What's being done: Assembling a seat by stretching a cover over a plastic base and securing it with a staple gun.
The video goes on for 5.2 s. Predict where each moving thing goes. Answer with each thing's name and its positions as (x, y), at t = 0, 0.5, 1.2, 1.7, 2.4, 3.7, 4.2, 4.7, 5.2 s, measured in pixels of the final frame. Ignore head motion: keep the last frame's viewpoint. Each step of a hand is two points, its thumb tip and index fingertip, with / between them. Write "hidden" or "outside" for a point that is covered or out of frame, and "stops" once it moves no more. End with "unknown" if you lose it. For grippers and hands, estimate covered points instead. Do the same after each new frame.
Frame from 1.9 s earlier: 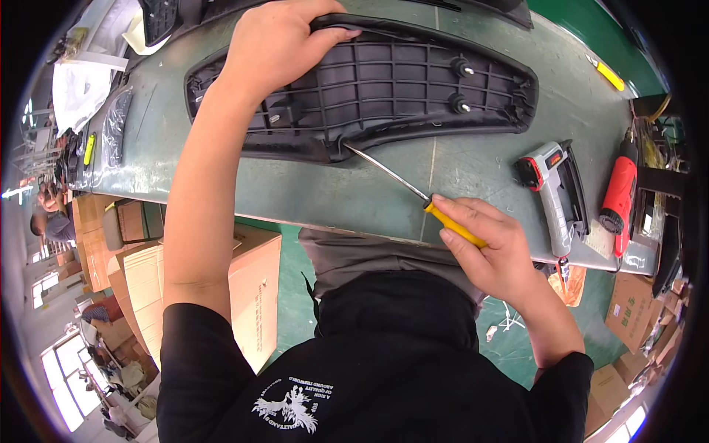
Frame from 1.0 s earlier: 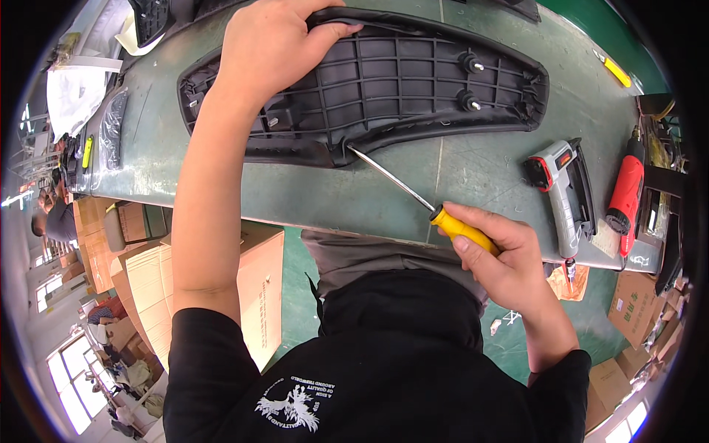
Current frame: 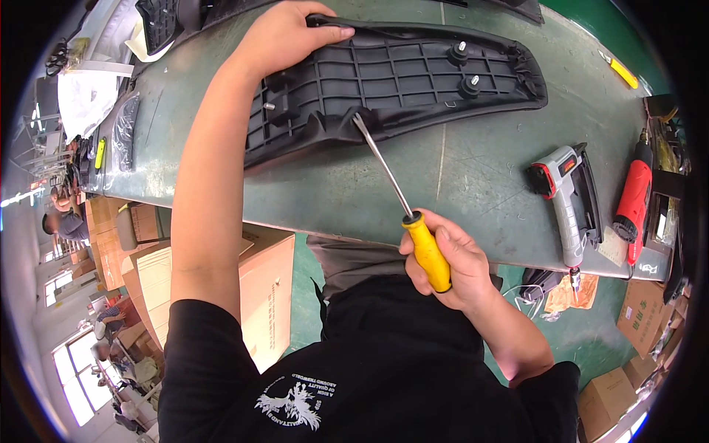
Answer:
black seat with ribbed plastic base: (363, 84) (370, 93) (357, 92) (336, 207) (342, 205) (348, 139) (384, 190) (339, 158) (358, 134)
yellow-handled screwdriver: (412, 218) (550, 193) (597, 65) stops
left hand: (346, 39)/(329, 24) (324, 72)/(316, 38) (330, 157)/(316, 135) (313, 179)/(294, 141) (325, 165)/(319, 141) (360, 167)/(331, 173) (329, 224)/(317, 160) (340, 246)/(332, 207) (352, 223)/(354, 202)
right hand: (441, 230)/(411, 208) (560, 229)/(559, 188) (459, 119)/(448, 89) (345, 144)/(358, 160) (337, 153)/(362, 181) (363, 156)/(369, 177) (340, 142)/(362, 171) (343, 195)/(357, 203) (354, 188)/(378, 184)

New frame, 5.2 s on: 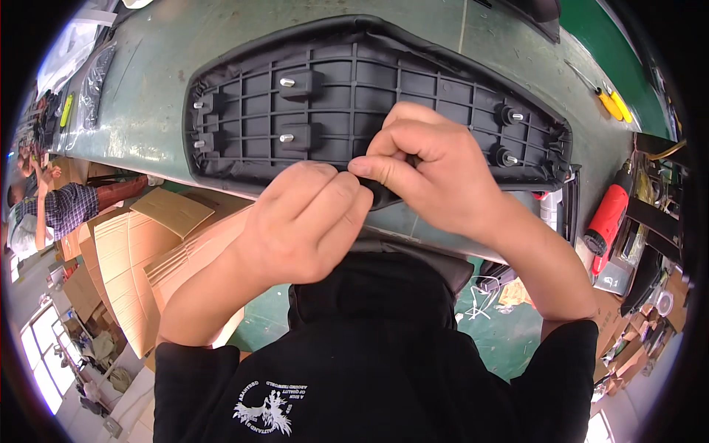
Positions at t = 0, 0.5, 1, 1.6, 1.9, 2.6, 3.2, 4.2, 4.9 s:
black seat with ribbed plastic base: (366, 111) (367, 120) (369, 100) (364, 134) (352, 135) (335, 128) (354, 99) (335, 106) (323, 118)
gray and red pneumatic staple gun: (557, 207) (557, 207) (557, 207) (557, 207) (557, 207) (557, 207) (557, 207) (569, 239) (434, 183)
left hand: (346, 206)/(356, 183) (338, 206)/(352, 182) (369, 204)/(361, 127) (323, 207)/(320, 188) (310, 243)/(328, 233) (341, 210)/(347, 194) (335, 196)/(341, 175) (338, 201)/(344, 182) (346, 218)/(350, 190)
right hand: (355, 168)/(381, 167) (380, 215)/(389, 188) (366, 159)/(388, 155) (350, 203)/(369, 193) (348, 203)/(369, 195) (377, 180)/(381, 171) (384, 202)/(367, 172) (553, 244)/(554, 229) (433, 218)/(412, 193)

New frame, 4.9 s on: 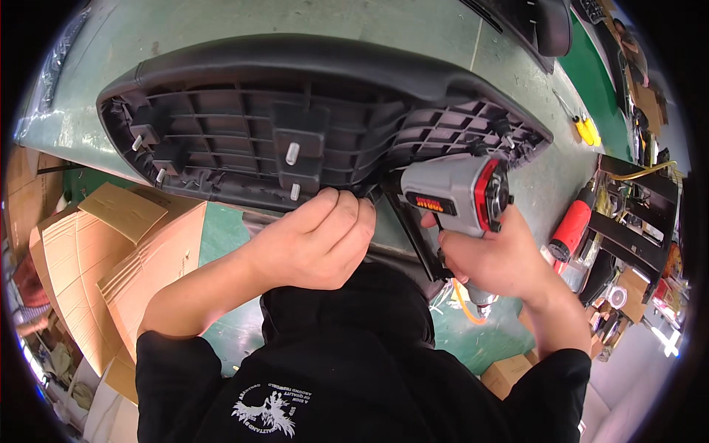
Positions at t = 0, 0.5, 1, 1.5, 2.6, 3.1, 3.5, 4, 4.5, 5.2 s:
black seat with ribbed plastic base: (327, 120) (356, 115) (361, 109) (331, 113) (345, 99) (346, 101) (354, 101) (397, 97) (347, 120) (344, 157)
gray and red pneumatic staple gun: (452, 205) (497, 204) (475, 225) (443, 209) (453, 177) (456, 178) (521, 218) stops
left hand: (345, 232)/(354, 204) (344, 205)/(352, 191) (335, 201)/(354, 187) (341, 211)/(348, 194) (332, 193)/(344, 180) (335, 193)/(350, 180) (329, 193)/(345, 178) (366, 189)/(403, 157) (361, 208)/(378, 194) (339, 226)/(353, 218)
right hand: (444, 238)/(422, 211) (487, 239)/(471, 225) (473, 264)/(474, 252) (443, 255)/(426, 240) (452, 227)/(436, 211) (458, 231)/(446, 221) (515, 244)/(523, 220) (440, 225)/(447, 199) (390, 220)/(395, 197) (384, 200)/(388, 181)

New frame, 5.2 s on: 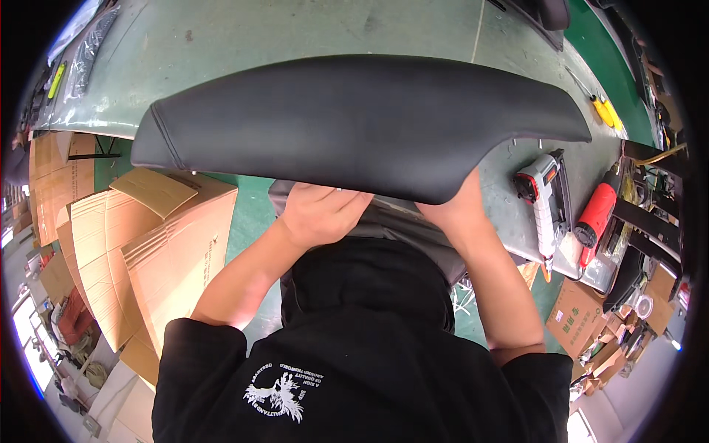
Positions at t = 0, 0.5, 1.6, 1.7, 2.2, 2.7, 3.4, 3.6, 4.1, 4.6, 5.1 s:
black seat with ribbed plastic base: (360, 122) (372, 91) (342, 92) (342, 91) (346, 100) (352, 88) (359, 84) (353, 77) (434, 46) (379, 29) (380, 66)
gray and red pneumatic staple gun: (543, 197) (543, 197) (467, 188) (461, 185) (458, 196) (449, 205) (477, 215) (541, 231) (552, 227) stops
left hand: (356, 190)/(369, 182) (371, 170)/(386, 157) (373, 174)/(387, 156) (374, 176)/(386, 158) (373, 177)/(381, 162) (363, 173)/(382, 151) (363, 167)/(385, 147) (351, 157)/(370, 144) (329, 58)/(342, 10) outside (385, 6)/outside
right hand: (398, 162)/(402, 144) (385, 149)/(409, 160) (462, 227)/(448, 206) (458, 225)/(443, 204) (452, 222)/(455, 211) (433, 245)/(425, 224) (455, 239)/(453, 217) (520, 240)/(523, 218) (534, 231)/(532, 217) (536, 228)/(534, 217) (537, 226)/(536, 219)

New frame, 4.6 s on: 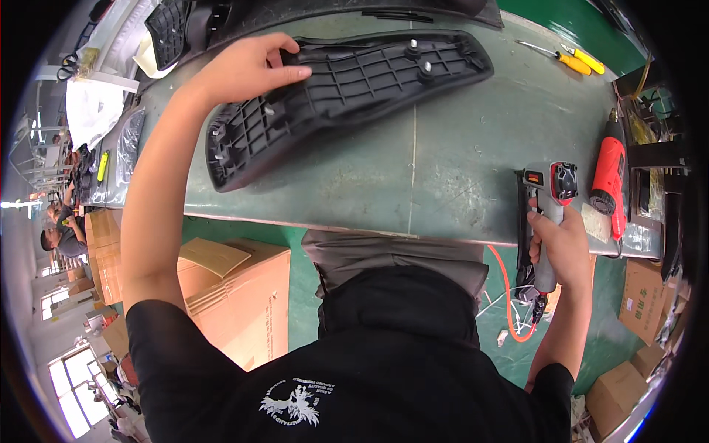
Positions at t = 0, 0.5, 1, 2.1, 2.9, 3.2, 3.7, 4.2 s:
black seat with ribbed plastic base: (332, 94) (333, 127) (316, 183) (326, 186) (320, 170) (298, 142) (361, 161) (417, 163)
gray and red pneumatic staple gun: (545, 205) (545, 201) (491, 214) (460, 199) (452, 180) (546, 166) (549, 188) (549, 188)
left hand: (299, 73)/(288, 50) (308, 86)/(283, 75) (345, 118)/(316, 77) (351, 98)/(333, 57) (328, 101)/(315, 57) (256, 110)/(263, 102) (295, 155)/(316, 159) (356, 158)/(380, 159)
right hand: (530, 214)/(530, 205) (531, 212)/(532, 206) (482, 236)/(476, 229) (461, 232)/(467, 228) (466, 218)/(468, 202) (544, 195)/(556, 169) (370, 289)/(354, 242) (456, 147)/(480, 43)

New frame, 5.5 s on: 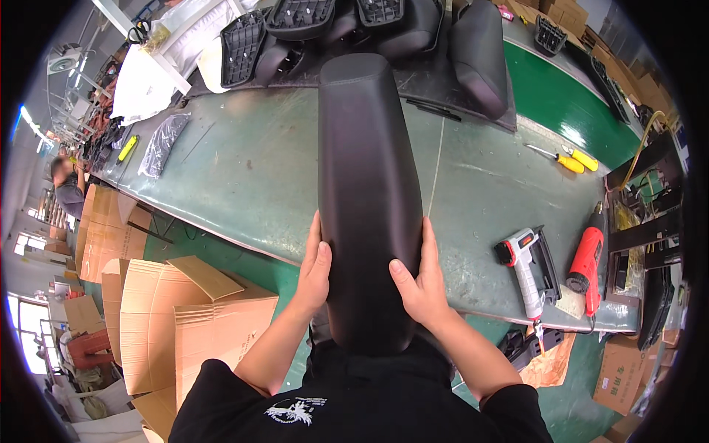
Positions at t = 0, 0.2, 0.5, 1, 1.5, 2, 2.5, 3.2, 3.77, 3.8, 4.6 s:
black seat with ribbed plastic base: (369, 199) (375, 202) (377, 225) (371, 223) (341, 224) (492, 193) (574, 136) (592, 120) stops
left hand: (319, 238)/(322, 209) (323, 221)/(327, 201) (347, 238)/(327, 215) (342, 282)/(322, 238) (315, 235)/(367, 229) (420, 185)/(447, 204) (453, 241)/(472, 230) (456, 238)/(472, 228) (402, 166)/(406, 167) (393, 159)/(397, 160) (260, 128)/(265, 127)
right hand: (388, 261)/(426, 218) (401, 241)/(429, 212) (404, 251)/(430, 223) (377, 309)/(416, 244) (394, 307)/(426, 261) (498, 252)/(504, 237) (571, 140)/(567, 140) (523, 128)/(533, 121) (434, 173)/(444, 158) (431, 173)/(441, 157) (421, 176)/(426, 160)

